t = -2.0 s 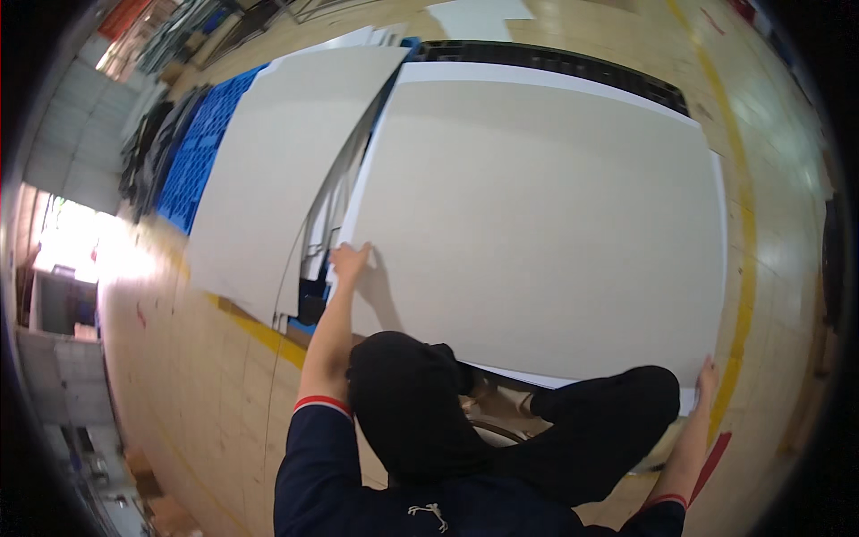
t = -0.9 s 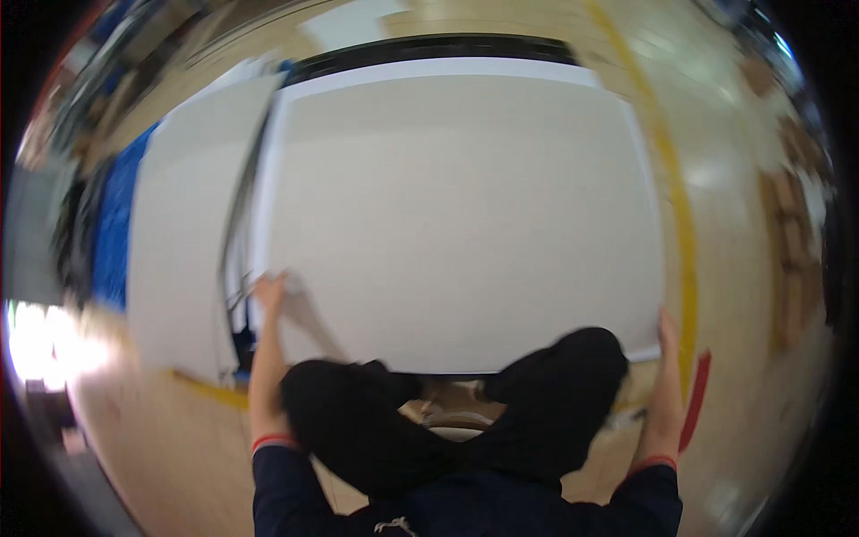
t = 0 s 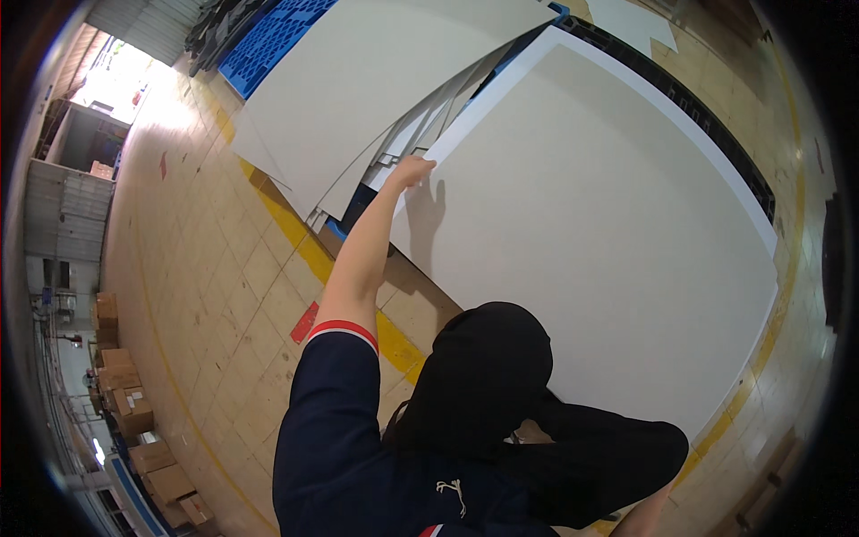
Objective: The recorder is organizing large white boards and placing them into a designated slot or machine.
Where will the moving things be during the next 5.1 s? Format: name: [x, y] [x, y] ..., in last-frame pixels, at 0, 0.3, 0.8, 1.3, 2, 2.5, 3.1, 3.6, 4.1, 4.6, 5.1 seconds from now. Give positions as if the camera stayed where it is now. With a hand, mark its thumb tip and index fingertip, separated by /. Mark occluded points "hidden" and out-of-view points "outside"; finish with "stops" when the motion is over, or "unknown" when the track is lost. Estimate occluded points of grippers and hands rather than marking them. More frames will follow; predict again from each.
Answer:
large grey-white board sheets: [591, 235] [590, 233] [605, 230] [593, 231] [643, 256] [757, 141] [798, 140] hidden hidden [797, 140] [804, 153]
left hand: [436, 166]/[428, 172] [431, 165]/[419, 171] [438, 162]/[415, 163] [469, 86]/[457, 109] [584, 54]/[558, 39] outside outside outside [478, 8]/outside [469, 4]/outside [522, 19]/[504, 11]
right hand: [685, 428]/[677, 433] [670, 453]/[662, 457] [695, 425]/[687, 428] [735, 413]/[713, 424] [781, 354]/[782, 362] unknown

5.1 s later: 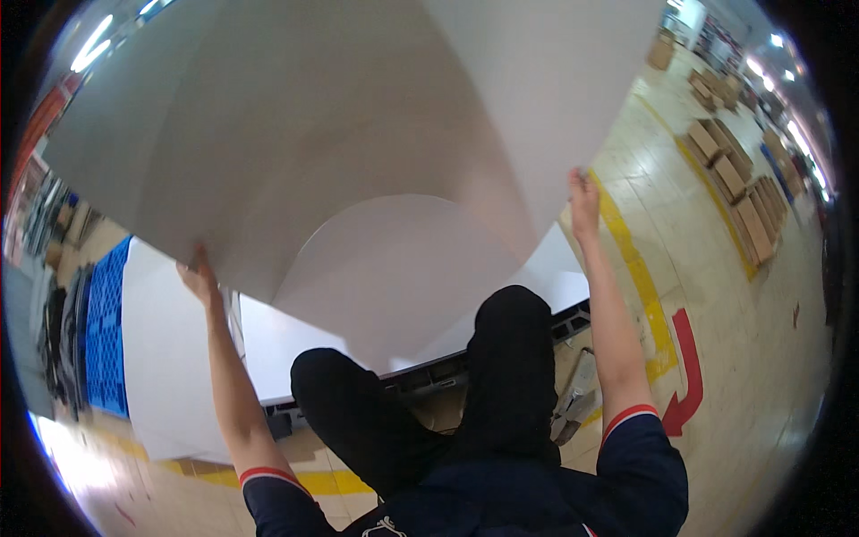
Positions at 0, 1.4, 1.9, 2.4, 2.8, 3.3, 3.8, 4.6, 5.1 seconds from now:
large grey-white board sheets: [369, 94] [355, 220] [369, 244] [381, 246] [378, 253] [396, 257] [372, 268] [367, 258] [362, 263]
left hand: [201, 242]/[193, 243] [175, 242]/[169, 238] [224, 297]/[214, 298] [229, 310]/[219, 312] [227, 311]/[217, 314] [216, 308]/[197, 315] [246, 422]/[231, 416] [263, 392]/[258, 389] [258, 393]/[254, 392]
right hand: [568, 169]/[567, 183] [563, 74]/[571, 83] [526, 163]/[534, 160] [530, 182]/[540, 180] [525, 181]/[533, 182] [546, 196]/[555, 197] [565, 266]/[568, 266] [584, 249]/[591, 249] [583, 252]/[587, 254]

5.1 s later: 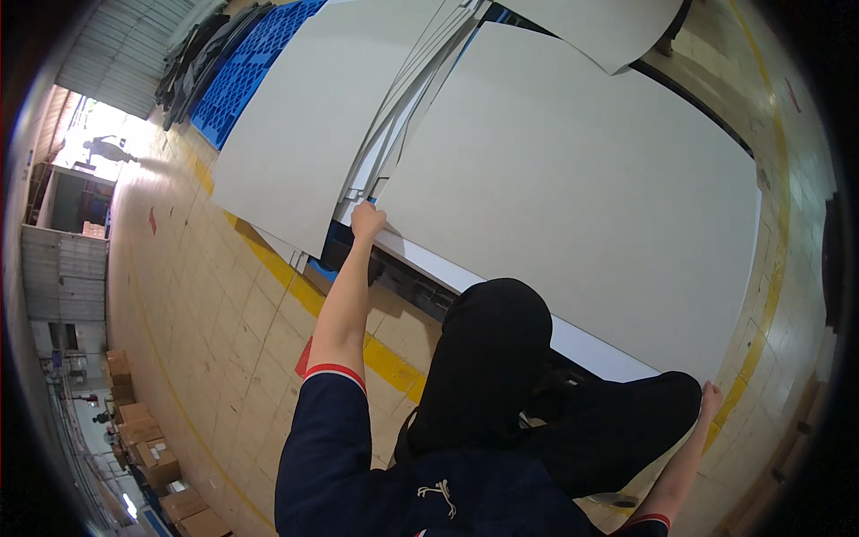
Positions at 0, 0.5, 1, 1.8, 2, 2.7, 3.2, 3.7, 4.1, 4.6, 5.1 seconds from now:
large grey-white board sheets: [584, 195] [582, 192] [578, 187] [583, 187] [579, 189] [633, 229] [639, 237] [630, 231] [631, 229] [627, 227] [616, 212]
left hand: [377, 214]/[373, 209] [376, 222]/[368, 207] [394, 236]/[383, 197] [389, 204]/[377, 178] [387, 201]/[378, 174] [366, 214]/[373, 179] [372, 212]/[377, 176] [369, 212]/[375, 178] [368, 212]/[371, 174] [370, 187]/[372, 183] [366, 185]/[366, 183]
right hand: [710, 380]/[709, 384] [707, 386]/[708, 388] [712, 392]/[724, 386] [709, 387]/[710, 395] [702, 388]/[702, 394] [680, 410]/[706, 389] [681, 410]/[702, 397] [680, 408]/[700, 394] [681, 406]/[705, 391] [696, 389]/[697, 390] [697, 390]/[693, 394]

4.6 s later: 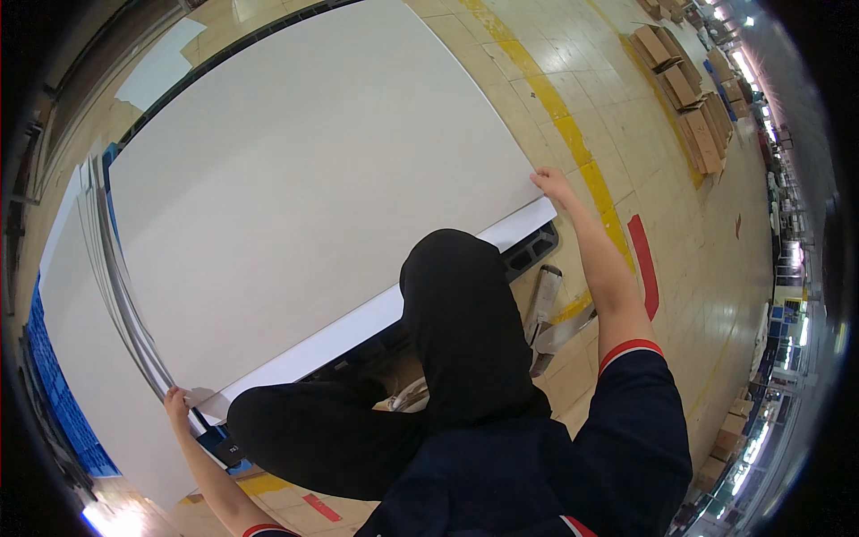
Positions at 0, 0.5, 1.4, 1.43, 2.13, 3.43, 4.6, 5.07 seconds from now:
large grey-white board sheets: [315, 181] [296, 184] [255, 213] [255, 211] [272, 189] [323, 168] [281, 179] [298, 169]
left hand: [183, 390]/[181, 385] [181, 392]/[180, 389] [214, 393]/[182, 374] [214, 395]/[181, 375] [211, 389]/[191, 378] [190, 378]/[181, 380] [231, 378]/[238, 377] [226, 350]/[239, 353]
right hand: [532, 177]/[534, 175] [535, 172]/[537, 178] [555, 180]/[547, 151] [553, 183]/[545, 154] [556, 196]/[558, 161] [530, 181]/[538, 179] [521, 182]/[508, 188] [517, 188]/[510, 190]

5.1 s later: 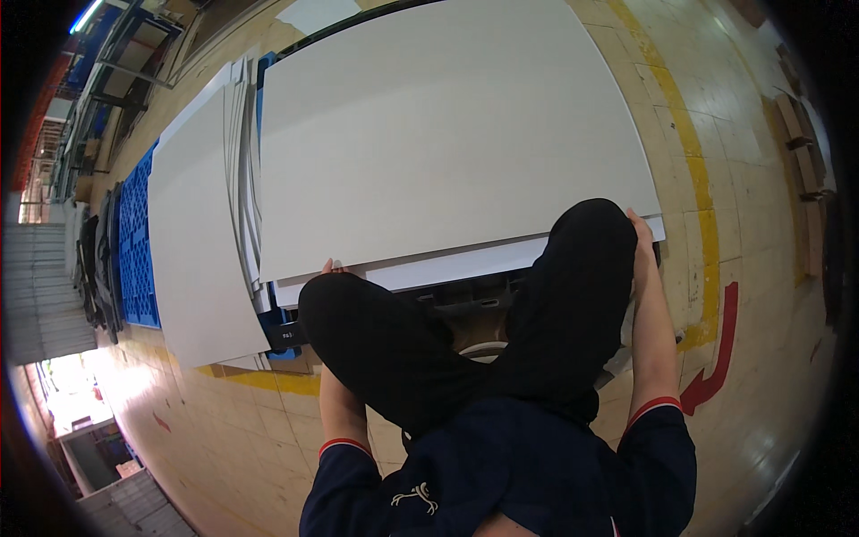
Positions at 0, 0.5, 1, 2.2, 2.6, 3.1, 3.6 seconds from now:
large grey-white board sheets: [443, 128] [465, 134] [429, 125] [464, 131] [461, 137] [457, 142] [448, 153]
grey heavy-duty stapler: [611, 347] [611, 347] [617, 346] [636, 274] [664, 234] [662, 224] [656, 226]
left hand: [323, 256]/[334, 263] [331, 253]/[341, 256] [342, 256]/[347, 256] [333, 246]/[337, 248] [342, 263]/[344, 271] [337, 272]/[340, 272] [330, 277]/[332, 274]
right hand: [627, 210]/[621, 211] [665, 308]/[690, 307] [646, 333]/[644, 334] [645, 220]/[646, 230] [671, 179]/[673, 185] [661, 170]/[663, 176] [635, 174]/[636, 180]

